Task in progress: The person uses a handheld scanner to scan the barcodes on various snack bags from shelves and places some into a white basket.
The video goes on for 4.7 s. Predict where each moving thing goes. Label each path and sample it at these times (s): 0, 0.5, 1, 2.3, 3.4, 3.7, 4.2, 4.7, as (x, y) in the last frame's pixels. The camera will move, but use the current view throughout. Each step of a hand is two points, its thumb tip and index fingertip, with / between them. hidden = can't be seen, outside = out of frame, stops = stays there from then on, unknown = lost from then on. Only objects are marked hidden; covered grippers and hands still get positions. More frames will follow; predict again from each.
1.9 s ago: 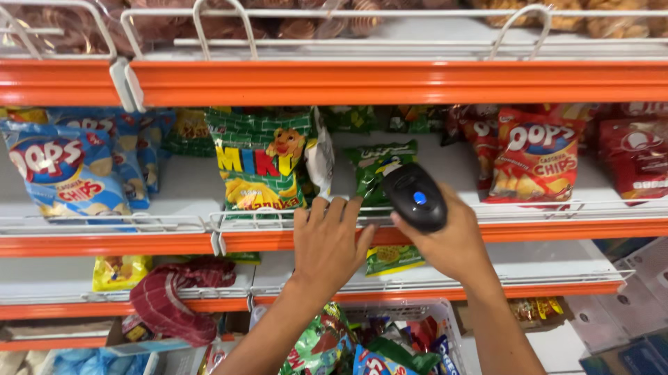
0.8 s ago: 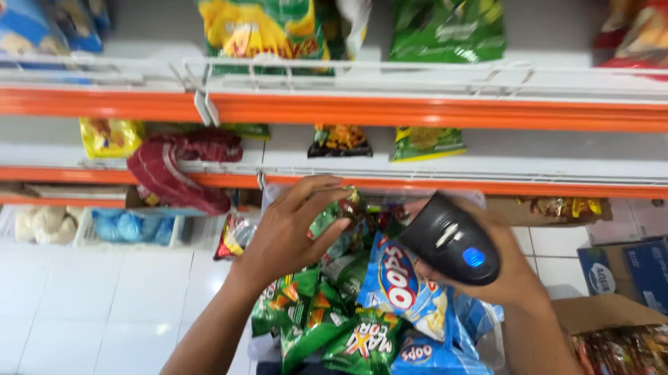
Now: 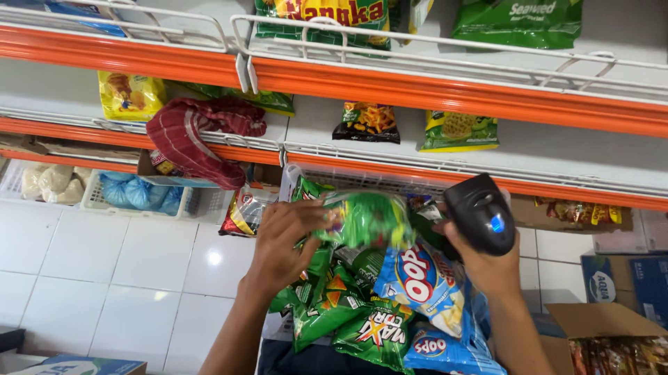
black handheld barcode scanner: (481, 215) (448, 206) (460, 207) (426, 228) (472, 206) (469, 218) (576, 179) (663, 51)
green Kuda Mas snack bag: (363, 220) (369, 224) (378, 191) (319, 167) (389, 198) (381, 189) (506, 91) outside
left hand: (315, 234)/(325, 223) (335, 219)/(324, 226) (376, 234)/(363, 192) (336, 210)/(313, 193) (379, 244)/(351, 206) (392, 250)/(377, 191) (469, 151)/(423, 50) (518, 24)/outside
right hand: (447, 225)/(455, 197) (424, 235)/(428, 200) (424, 228)/(434, 198) (407, 262)/(405, 238) (429, 240)/(443, 193) (429, 244)/(434, 209) (513, 203)/(543, 142) (575, 85)/(612, 31)

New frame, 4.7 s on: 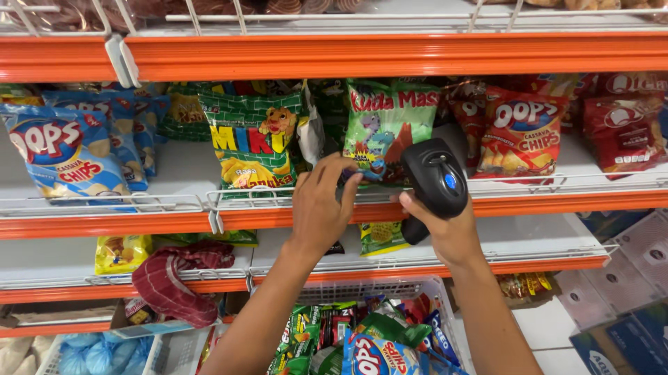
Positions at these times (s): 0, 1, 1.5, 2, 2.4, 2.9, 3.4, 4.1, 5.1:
black handheld barcode scanner: (435, 179) (402, 285) (368, 309) (353, 312) (352, 316) (355, 319) (361, 321) (355, 345) (352, 310)
green Kuda Mas snack bag: (388, 130) (348, 185) stops
green Maxi Corn snack bag: outside outside outside outside outside outside outside outside (298, 339)
white plastic basket: (360, 333) (360, 333) (346, 360) (333, 372) (333, 374) (342, 370) outside outside outside
left hand: (358, 177)/(352, 165) (293, 295)/(286, 280) (246, 357)/(239, 322) (241, 361)/(233, 325) (242, 357)/(235, 323) (245, 364)/(238, 328) (249, 353)/(236, 329) outside/(283, 354) (272, 355)/(274, 331)
right hand: (404, 199)/(412, 172) (388, 303)/(394, 272) (360, 331)/(363, 309) (345, 338)/(350, 310) (341, 341)/(349, 317) (346, 344)/(349, 318) (349, 342)/(354, 315) outside/(352, 345) (334, 334)/(339, 313)

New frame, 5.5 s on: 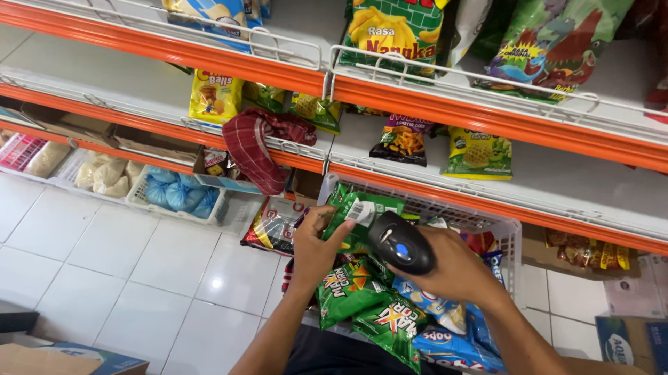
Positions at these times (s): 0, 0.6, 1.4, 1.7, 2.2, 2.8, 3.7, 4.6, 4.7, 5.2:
black handheld barcode scanner: (401, 244) (397, 243) (389, 239) (393, 232) (397, 250) (466, 210) (579, 184) (630, 92) (627, 92) (554, 201)
green Maxi Corn snack bag: (363, 217) (369, 224) (355, 226) (357, 224) (363, 223) (401, 220) (520, 116) (572, 27) (568, 27) (549, 53)
left hand: (350, 225)/(339, 213) (348, 225)/(348, 213) (353, 218)/(349, 215) (343, 206)/(340, 213) (343, 207)/(340, 211) (418, 274)/(422, 272) (491, 138)/(471, 83) (537, 64)/(504, 41) (535, 65)/(500, 45) (465, 172)/(461, 134)
right hand: (392, 268)/(397, 240) (394, 271)/(398, 247) (381, 269)/(382, 232) (384, 260)/(387, 236) (393, 277)/(391, 252) (428, 236)/(439, 203) (526, 194)/(549, 164) (574, 104)/(580, 95) (571, 103)/(578, 96) (520, 212)/(531, 203)

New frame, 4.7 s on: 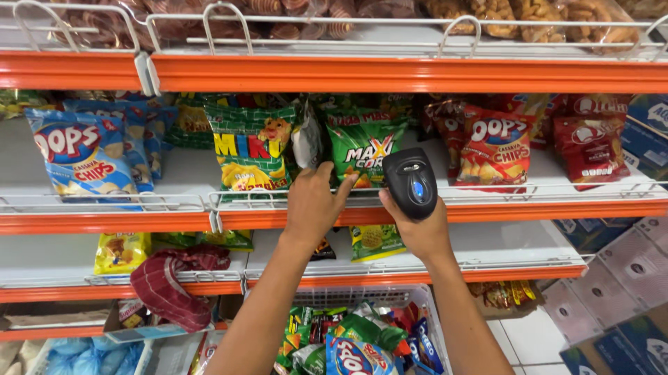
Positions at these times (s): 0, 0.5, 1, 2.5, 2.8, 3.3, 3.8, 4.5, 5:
black handheld barcode scanner: (410, 183) (407, 264) (383, 348) (343, 343) outside (295, 370) (293, 319) (227, 278) (196, 179)
green Maxi Corn snack bag: (367, 151) (364, 165) stops
blue Oops cassava chips bag: (358, 356) (358, 356) (356, 359) (245, 326) (235, 314) (228, 315) (246, 333) (179, 260) (171, 140)
left hand: (355, 178)/(331, 169) (333, 262)/(320, 235) outside/(349, 352) (268, 371)/(241, 329) (258, 358)/(229, 318) (239, 355)/(221, 325) outside/(212, 356) (155, 310)/(155, 282) (130, 216)/(100, 189)
right hand: (382, 197)/(388, 190) (388, 280)/(395, 270) (373, 370)/(379, 339) (322, 362)/(327, 354) outside outside (259, 352)/(270, 326) (205, 317)/(207, 292) (168, 202)/(182, 175)

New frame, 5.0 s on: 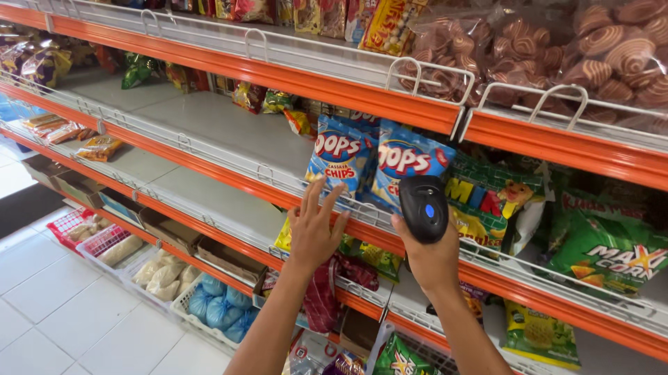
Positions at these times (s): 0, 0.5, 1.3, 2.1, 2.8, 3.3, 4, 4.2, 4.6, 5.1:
black handheld barcode scanner: (424, 208) (407, 197) (434, 342) outside outside outside outside outside outside outside
blue Oops cassava chips bag: (409, 167) (397, 217) stops
blue Oops cassava chips bag: hidden hidden hidden outside outside outside (396, 360) (391, 359) (374, 340) (377, 320)
left hand: (347, 213)/(341, 184) (346, 213)/(338, 187) (392, 361)/(395, 342) outside outside outside/(363, 368) outside/(357, 340) outside/(379, 366) outside/(363, 353) (379, 371)/(371, 332)
right hand: (394, 218)/(412, 199) (387, 206)/(396, 193) (422, 369)/(429, 337) outside outside outside outside/(425, 374) outside outside outside

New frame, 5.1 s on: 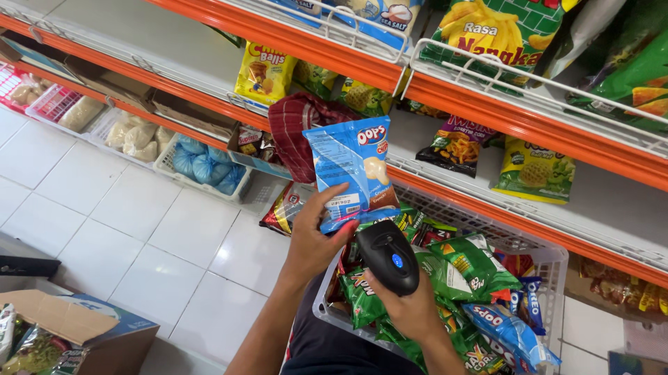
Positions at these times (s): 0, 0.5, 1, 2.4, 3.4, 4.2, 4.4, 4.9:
black handheld barcode scanner: (388, 257) (378, 262) (387, 250) (464, 36) (402, 3) (440, 237) (460, 253) (562, 300)
blue Oops cassava chips bag: (353, 172) (345, 170) (340, 166) outside outside hidden hidden hidden
blue Oops cassava chips bag: (509, 335) (509, 335) (509, 335) (509, 335) (509, 335) (509, 335) (509, 335) (490, 316)
left hand: (357, 223)/(346, 185) (355, 222)/(342, 187) (338, 214)/(336, 189) (320, 40)/outside (347, 22)/outside (386, 239)/(388, 223) (400, 254)/(402, 242) (455, 291)/(461, 262)
right hand: (368, 277)/(373, 263) (356, 283)/(360, 263) (363, 272)/(367, 254) (409, 58)/(425, 9) (367, 29)/(378, 3) (417, 260)/(431, 229) (438, 274)/(450, 253) (537, 302)/(536, 276)

